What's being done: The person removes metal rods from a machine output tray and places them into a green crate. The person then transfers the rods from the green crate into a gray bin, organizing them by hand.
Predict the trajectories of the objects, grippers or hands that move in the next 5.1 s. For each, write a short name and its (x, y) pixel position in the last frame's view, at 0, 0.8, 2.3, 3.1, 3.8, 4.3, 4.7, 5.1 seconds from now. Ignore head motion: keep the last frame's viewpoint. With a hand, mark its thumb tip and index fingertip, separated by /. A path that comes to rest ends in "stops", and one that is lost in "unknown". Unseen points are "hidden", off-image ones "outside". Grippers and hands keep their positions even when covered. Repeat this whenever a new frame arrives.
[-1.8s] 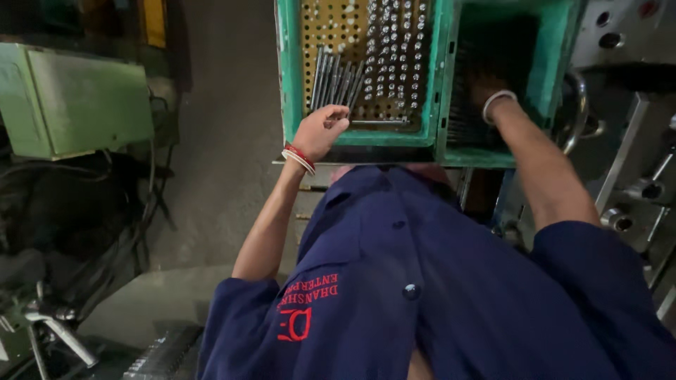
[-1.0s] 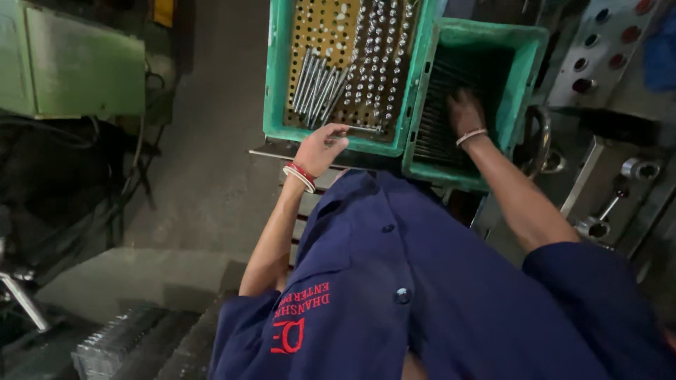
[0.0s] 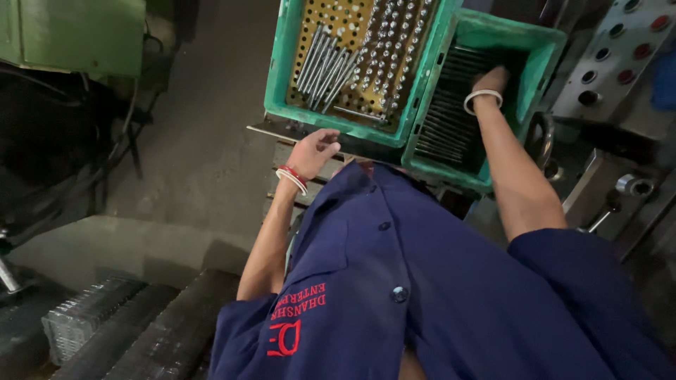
right hand: (489, 58)/(496, 51) (477, 93)/(488, 80) (456, 127)/(455, 129) (475, 93)/(485, 85) (462, 142)/(464, 147) (463, 156)/(467, 156) (456, 163)/(458, 163) (431, 150)/(435, 153)

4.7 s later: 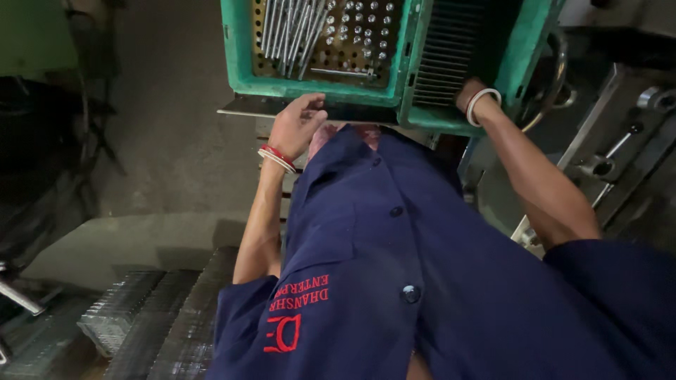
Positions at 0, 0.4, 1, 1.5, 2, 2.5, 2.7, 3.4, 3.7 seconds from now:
left hand: (324, 115)/(322, 96) (322, 114)/(319, 94) (322, 111)/(319, 91) (318, 112)/(315, 92) (309, 121)/(304, 101) (311, 137)/(307, 117) (311, 139)/(307, 120) (306, 140)/(300, 123) (303, 146)/(297, 128)
right hand: (455, 98)/(457, 98) (427, 89)/(430, 91) (422, 87)/(423, 88) (417, 77)/(414, 73) (441, 72)/(438, 65) (424, 78)/(424, 78) (426, 81)/(426, 79) (421, 73)/(419, 72) (430, 69)/(431, 64)

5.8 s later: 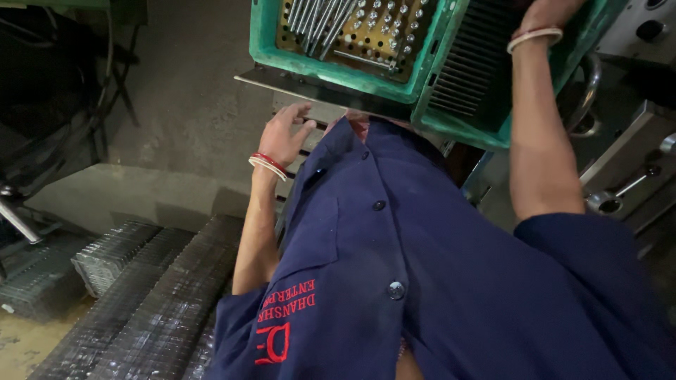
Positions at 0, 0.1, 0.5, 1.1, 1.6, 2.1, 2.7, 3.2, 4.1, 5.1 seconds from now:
bunch of shiny metal rods: (320, 21) (320, 21) (320, 21) (320, 21) (320, 21) (320, 21) (320, 21) (320, 21) (320, 21) outside
left hand: (312, 125)/(309, 106) (314, 125)/(310, 106) (312, 126)/(309, 107) (316, 130)/(311, 112) (319, 128)/(316, 108) (321, 128)/(318, 109) (319, 127)/(316, 110) (317, 126)/(315, 107) (328, 113)/(328, 92) (346, 22)/outside

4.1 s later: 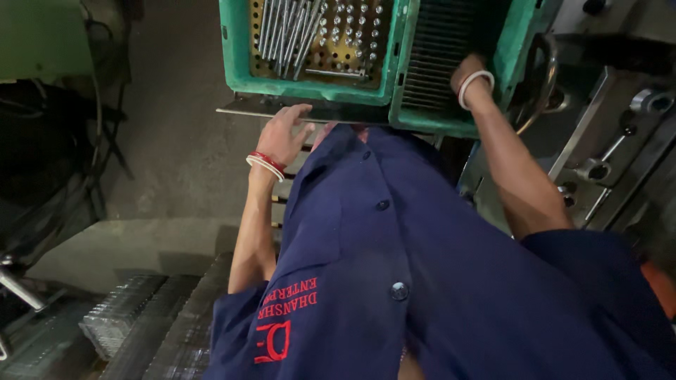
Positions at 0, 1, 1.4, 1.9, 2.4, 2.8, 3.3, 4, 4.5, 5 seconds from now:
bunch of shiny metal rods: (287, 34) (279, 12) (289, 3) (285, 2) (266, 6) (360, 49) (453, 56) (446, 85) (450, 75) (449, 69)
left hand: (312, 127)/(308, 107) (316, 42)/outside (304, 28)/outside outside (289, 6)/outside (333, 38)/(338, 23) (388, 3)/outside (345, 69)/(344, 66) stops
right hand: (452, 82)/(460, 81) (476, 75)/(482, 53) (478, 76)/(480, 55) (480, 75)/(483, 56) (475, 86)/(480, 67) (385, 75)/outside (462, 80)/(477, 62) (451, 97)/(450, 91) (461, 82)/(447, 50) (469, 65)/(444, 32)

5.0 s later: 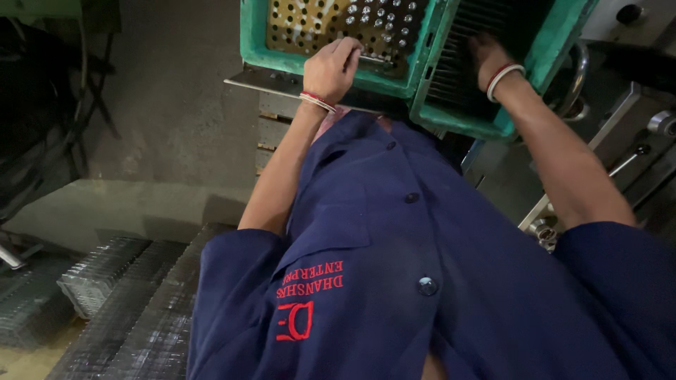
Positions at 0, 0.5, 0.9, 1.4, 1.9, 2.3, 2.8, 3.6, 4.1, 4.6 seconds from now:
left hand: (357, 50)/(357, 48) (357, 51)/(357, 49) (355, 51)/(354, 48) (354, 49)/(353, 48) (354, 49)/(353, 48) (353, 50)/(353, 50) (355, 50)/(354, 48) (354, 52)/(354, 51) (349, 50)/(347, 49) (345, 49)/(344, 47)
right hand: (483, 61)/(463, 23) (464, 51)/(463, 26) (474, 27)/(472, 16) (479, 55)/(471, 38) (475, 85)/(477, 85) (475, 84)/(480, 87) (486, 68)/(485, 64) (487, 58)/(485, 58) (472, 85)/(472, 94) (467, 90)/(471, 103)

